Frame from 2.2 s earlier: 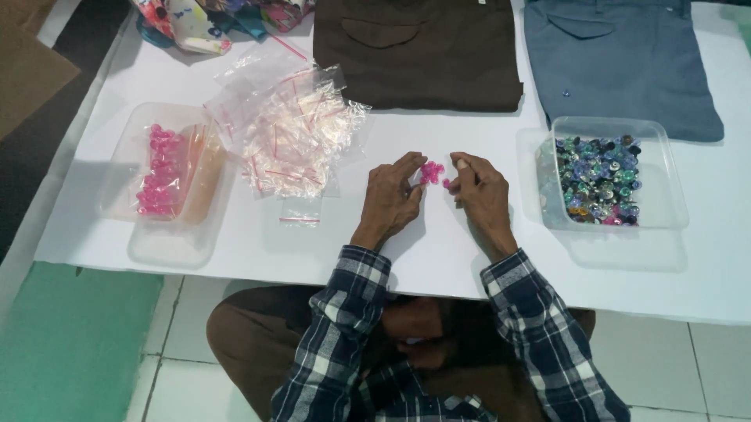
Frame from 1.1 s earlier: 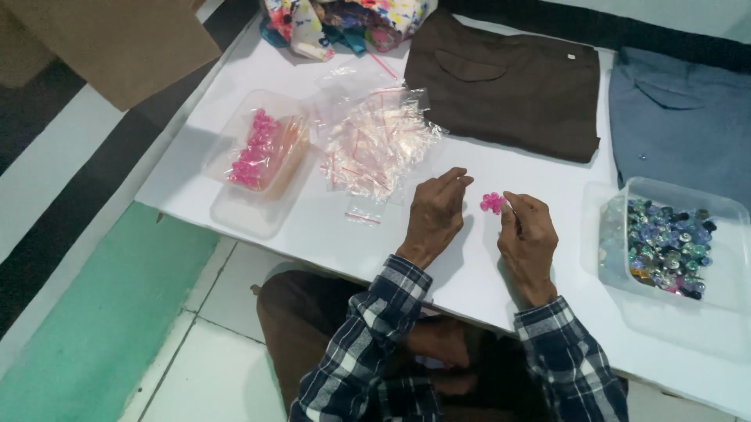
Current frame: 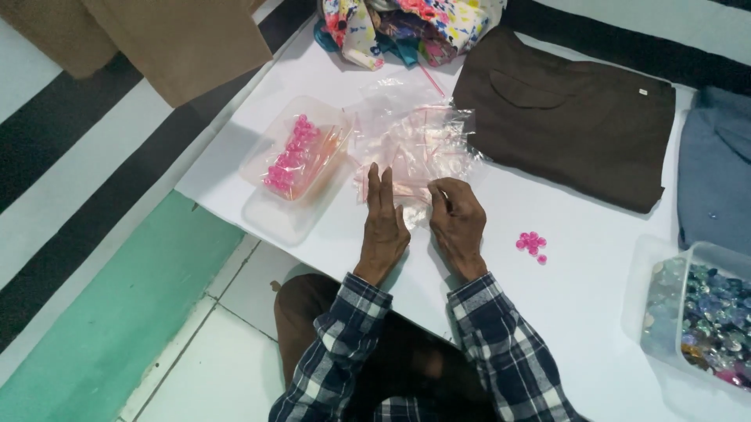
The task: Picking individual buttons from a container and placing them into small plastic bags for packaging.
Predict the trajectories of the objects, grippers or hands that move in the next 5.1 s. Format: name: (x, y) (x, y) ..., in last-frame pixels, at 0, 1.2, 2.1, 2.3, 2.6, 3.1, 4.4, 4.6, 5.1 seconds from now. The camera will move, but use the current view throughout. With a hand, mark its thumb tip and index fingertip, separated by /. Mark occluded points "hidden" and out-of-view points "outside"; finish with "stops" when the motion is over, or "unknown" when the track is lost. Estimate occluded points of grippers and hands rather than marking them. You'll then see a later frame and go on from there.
small clear zip bag: (413, 195) (478, 219) (536, 268) (545, 274) (534, 271) (539, 280) (543, 295) (516, 272) (510, 247)
left hand: (397, 210)/(392, 167) (458, 225)/(459, 215) (544, 278)/(540, 272) (550, 282)/(553, 274) (535, 274)/(539, 268) (524, 279)/(534, 277) (521, 302)/(533, 302) (503, 265)/(522, 264) (494, 242)/(504, 243)
right hand: (433, 187)/(433, 185) (513, 219)/(504, 214) (544, 290)/(550, 273) (561, 289)/(563, 271) (541, 288)/(546, 276) (551, 290)/(555, 271) (558, 316)/(543, 300) (571, 291)/(567, 261) (540, 254)/(544, 239)

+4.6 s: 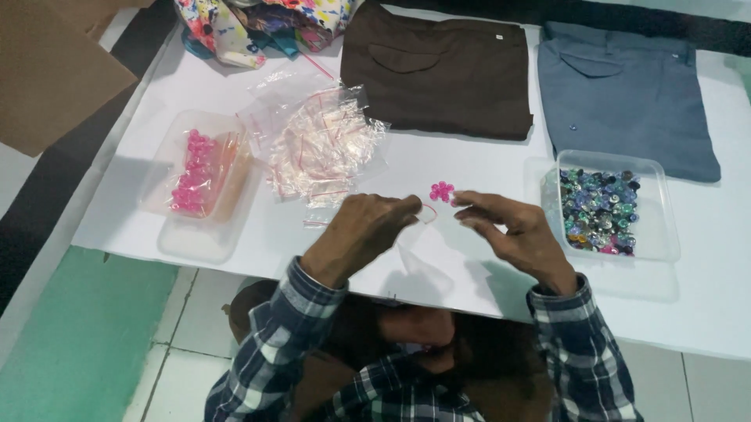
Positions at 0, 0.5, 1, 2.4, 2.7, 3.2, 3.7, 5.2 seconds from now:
small clear zip bag: (420, 220) (413, 200) (426, 200) (418, 204) (416, 204) (413, 201) stops
bunch of pink buttons: (442, 191) (441, 191) (442, 193) (429, 197) (430, 199) (423, 199) (414, 202) (405, 205)
left hand: (408, 217)/(423, 212) (398, 200)/(408, 199) (415, 195)/(419, 190) (414, 193)/(415, 188) (413, 192)/(413, 187) (420, 192)/(422, 185) (414, 189)/(416, 184) (414, 185)/(413, 183)
right hand: (465, 222)/(454, 198) (448, 201)/(449, 187) (461, 192)/(461, 181) (452, 204)/(450, 195) (454, 196)/(453, 183) (436, 189)/(438, 175) (436, 185)/(430, 171) (427, 176)/(429, 162)

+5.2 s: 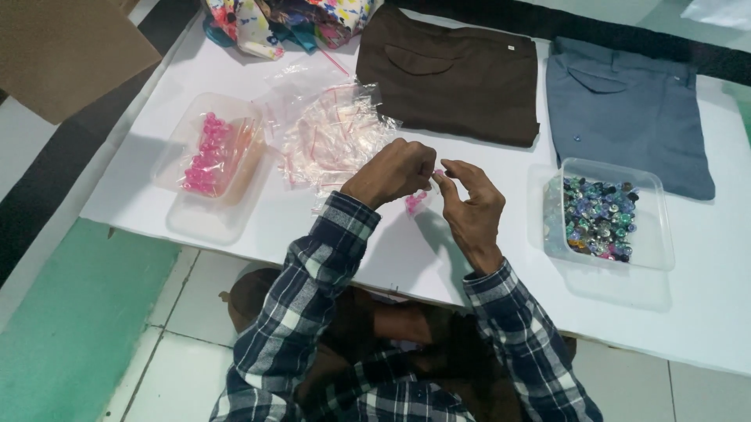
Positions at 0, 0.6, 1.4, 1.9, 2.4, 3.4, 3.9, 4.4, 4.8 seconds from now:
small clear zip bag: (419, 195) (439, 187) (420, 198) (385, 182) (203, 145) (208, 162) (202, 162) hidden hidden
bunch of pink buttons: (414, 202) (439, 202) (420, 206) (388, 180) (203, 145) (207, 162) (200, 163) hidden hidden
left hand: (425, 183)/(424, 180) (433, 189)/(439, 153) (422, 189)/(424, 187) (335, 179)/(380, 188) (225, 149)/(188, 125) (221, 167)/(200, 163) (209, 170)/(193, 152) (395, 187)/(398, 180) (574, 235)/(583, 232)
right hand: (439, 174)/(443, 160) (458, 187)/(464, 163) (433, 190)/(429, 186) (403, 184)/(402, 171) (259, 161)/(250, 147) (224, 175)/(221, 171) (213, 172)/(207, 149) (438, 183)/(437, 171) (611, 241)/(596, 234)

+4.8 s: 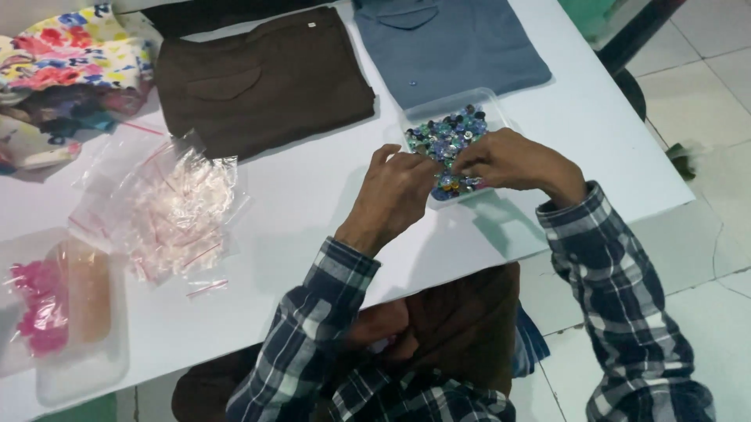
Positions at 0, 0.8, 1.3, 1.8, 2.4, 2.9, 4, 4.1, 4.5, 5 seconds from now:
left hand: (433, 182)/(439, 175) (435, 165)/(441, 168) (431, 149)/(440, 147) (430, 152)/(446, 142) (429, 149)/(445, 138) (431, 151)/(445, 140) (430, 146)/(443, 138) (432, 143)/(446, 134) (453, 148)/(465, 135) (452, 143)/(463, 132)
right hand: (461, 173)/(451, 170) (497, 161)/(466, 152) (483, 154)/(464, 144) (472, 172)/(453, 170) (473, 158)/(459, 160) (488, 170)/(477, 175) (457, 189)/(454, 193) (457, 187)/(449, 188) (464, 151)/(448, 139) (476, 131)/(463, 115)

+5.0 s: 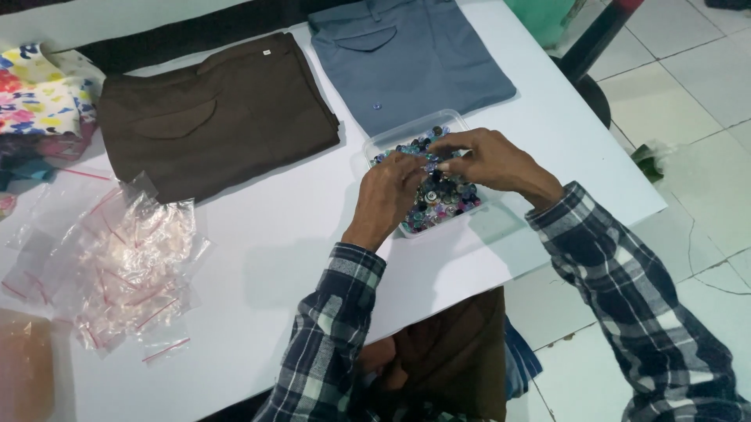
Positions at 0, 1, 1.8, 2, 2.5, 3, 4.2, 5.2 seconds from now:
left hand: (419, 176)/(430, 164) (415, 177)/(416, 171) (414, 176)/(421, 167) (413, 175)/(420, 168) (432, 178)/(437, 155) (421, 192)/(417, 172) (282, 234)/(275, 218) (280, 236)/(274, 219)
right hand: (442, 164)/(428, 147) (469, 172)/(456, 171) (451, 184)/(443, 176) (447, 191)/(437, 188) (432, 168)/(426, 163) (417, 186)/(413, 168) (288, 231)/(279, 218) (290, 235)/(282, 219)

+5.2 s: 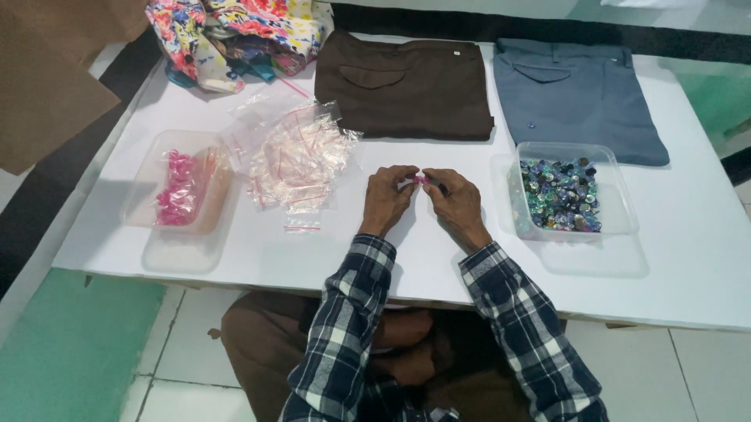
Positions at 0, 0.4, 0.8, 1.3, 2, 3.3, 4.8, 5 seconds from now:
left hand: (415, 184)/(417, 169) (414, 183)/(417, 169) (413, 183)/(417, 168) (418, 183)/(420, 167) (420, 187)/(421, 170) (559, 215)/(555, 215) (555, 211)/(560, 207) (557, 206)/(566, 202)
right hand: (426, 185)/(424, 171) (427, 186)/(425, 171) (427, 182)/(424, 168) (431, 181)/(429, 167) (435, 188)/(433, 169) (594, 217)/(584, 212) (580, 221)/(569, 218) (579, 216)/(570, 213)

